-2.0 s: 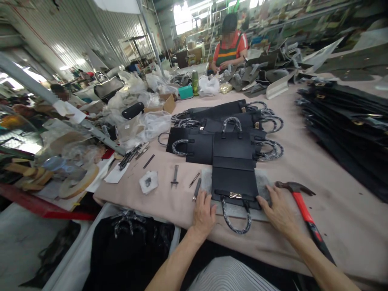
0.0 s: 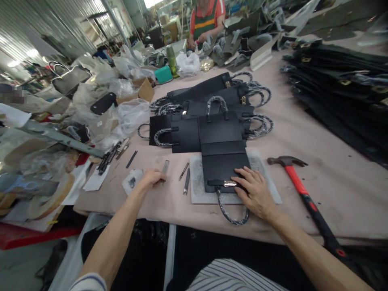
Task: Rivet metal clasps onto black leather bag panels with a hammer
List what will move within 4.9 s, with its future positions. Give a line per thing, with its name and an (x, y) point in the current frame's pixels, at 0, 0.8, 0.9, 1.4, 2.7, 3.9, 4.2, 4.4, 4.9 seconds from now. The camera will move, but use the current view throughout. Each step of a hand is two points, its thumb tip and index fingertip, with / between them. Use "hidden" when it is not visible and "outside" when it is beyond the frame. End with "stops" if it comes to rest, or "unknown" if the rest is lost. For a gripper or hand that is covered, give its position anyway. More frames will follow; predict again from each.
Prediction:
silver two-prong punch: (165, 171) (176, 192) (171, 191) (175, 190) (201, 176) (201, 178) stops
left hand: (165, 178)/(162, 178) (184, 194)/(182, 192) (181, 192)/(179, 188) (182, 191)/(183, 189) (208, 180)/(207, 178) (210, 182)/(208, 180) stops

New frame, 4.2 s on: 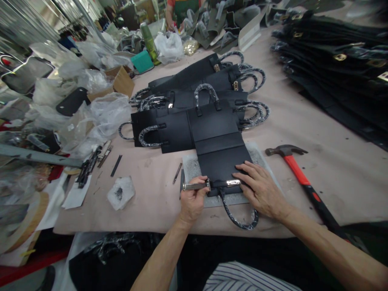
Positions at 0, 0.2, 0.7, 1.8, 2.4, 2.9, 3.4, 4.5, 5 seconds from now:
red and black claw hammer: (304, 183) (304, 183) (304, 183) (304, 183) (305, 184) (333, 176) (287, 195) (306, 179) (306, 179)
silver two-prong punch: (196, 187) (196, 187) (196, 189) (205, 186) (212, 182) (213, 179) (215, 182) (198, 184) (201, 175)
left hand: (207, 187)/(205, 184) (207, 187)/(205, 185) (207, 188)/(206, 185) (212, 187)/(213, 186) (213, 188)/(217, 184) (214, 189)/(217, 186) (214, 188)/(217, 188) (210, 186)/(209, 184) (218, 177)/(214, 174)
right hand: (243, 185)/(233, 176) (243, 185)/(233, 176) (243, 185)/(234, 176) (244, 185)/(234, 176) (298, 185)/(302, 179) (317, 191)/(308, 193) (295, 224)/(309, 228) (245, 185)/(244, 166) (254, 185)/(250, 168)

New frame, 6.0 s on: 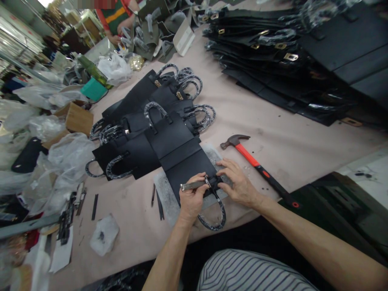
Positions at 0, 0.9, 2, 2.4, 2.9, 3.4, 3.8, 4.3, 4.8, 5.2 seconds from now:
red and black claw hammer: (256, 165) (256, 165) (256, 165) (256, 165) (256, 165) (255, 171) (302, 172) (279, 214) (260, 164) (255, 166)
silver two-prong punch: (195, 185) (197, 185) (195, 180) (197, 181) (202, 180) (206, 178) (209, 176) (211, 176) (210, 176) (203, 177)
left hand: (206, 184)/(204, 180) (208, 183)/(207, 180) (205, 182)/(206, 179) (206, 183)/(208, 181) (208, 182)/(210, 179) stops
right hand: (221, 183)/(218, 177) (222, 183)/(218, 177) (226, 187)/(213, 188) (228, 188)/(214, 188) (233, 189)/(221, 187) (254, 177)/(253, 174) (279, 185)/(287, 193) (290, 226)/(308, 225) (257, 165)/(260, 170) (213, 187)/(205, 175)

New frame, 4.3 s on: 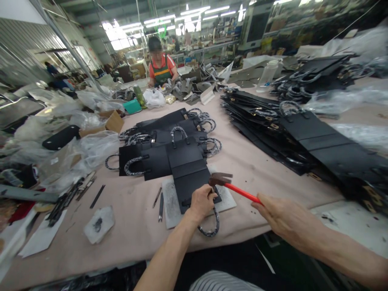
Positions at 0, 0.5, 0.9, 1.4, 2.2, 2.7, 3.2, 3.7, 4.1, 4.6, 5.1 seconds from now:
red and black claw hammer: (258, 200) (251, 189) (248, 190) stops
silver two-prong punch: (213, 188) (213, 188) (207, 187) (150, 187) (138, 204) stops
left hand: (213, 194)/(215, 194) (212, 194)/(215, 194) (210, 193)/(214, 192) (157, 193)/(156, 196) (160, 210)/(159, 208) (190, 204)/(189, 203) (183, 206)/(188, 209) (184, 209)/(188, 211) (165, 202)/(169, 199) (160, 211)/(158, 210) (161, 207)/(157, 212)
right hand: (261, 201)/(273, 209) (249, 188)/(252, 194) (213, 197)/(209, 186) (215, 199)/(209, 188) (213, 198)/(208, 191) (211, 196)/(210, 199) (214, 198)/(212, 202) (218, 201)/(217, 208) (218, 203)/(208, 194) (218, 199)/(208, 188) (219, 201)/(207, 192)

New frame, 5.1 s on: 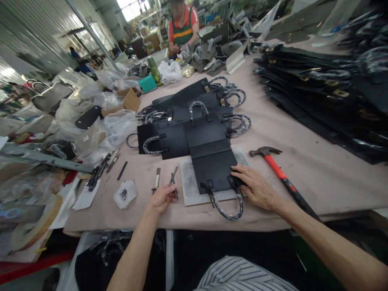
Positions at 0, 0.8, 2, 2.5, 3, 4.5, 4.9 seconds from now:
red and black claw hammer: (283, 177) (283, 177) (283, 177) (283, 177) (283, 179) (266, 172) (275, 168)
dark flat chisel punch: (174, 185) (207, 174) (213, 177) (214, 176) (213, 176) (217, 178) (217, 177)
left hand: (179, 186)/(175, 190) (211, 178)/(210, 177) (214, 180)/(215, 178) (214, 180)/(218, 178) (214, 180)/(218, 178) stops
right hand: (244, 185)/(230, 175) (244, 186)/(230, 174) (245, 185)/(232, 174) (246, 185)/(233, 172) (282, 185)/(286, 183) (254, 173)/(263, 179) (267, 167)/(271, 174)

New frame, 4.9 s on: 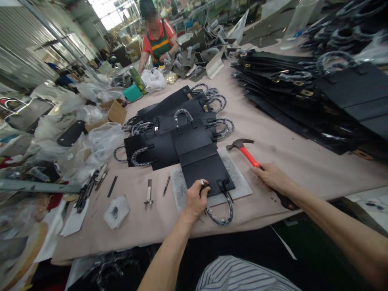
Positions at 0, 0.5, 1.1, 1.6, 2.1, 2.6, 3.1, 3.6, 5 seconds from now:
red and black claw hammer: (258, 168) (264, 168) (264, 168) (264, 168) (264, 168) (265, 170) (266, 163) (274, 180) (272, 177)
dark flat chisel punch: (204, 185) (205, 186) (195, 183) (202, 185) (205, 182) (207, 182) (208, 181) (208, 180) (203, 178)
right hand: (251, 168)/(256, 175) (215, 188)/(212, 182) (215, 190)/(212, 182) (215, 189)/(212, 182) (214, 189)/(212, 182) (265, 177)/(269, 172) (256, 167)/(264, 175) (259, 189)/(270, 195) (220, 186)/(217, 176)

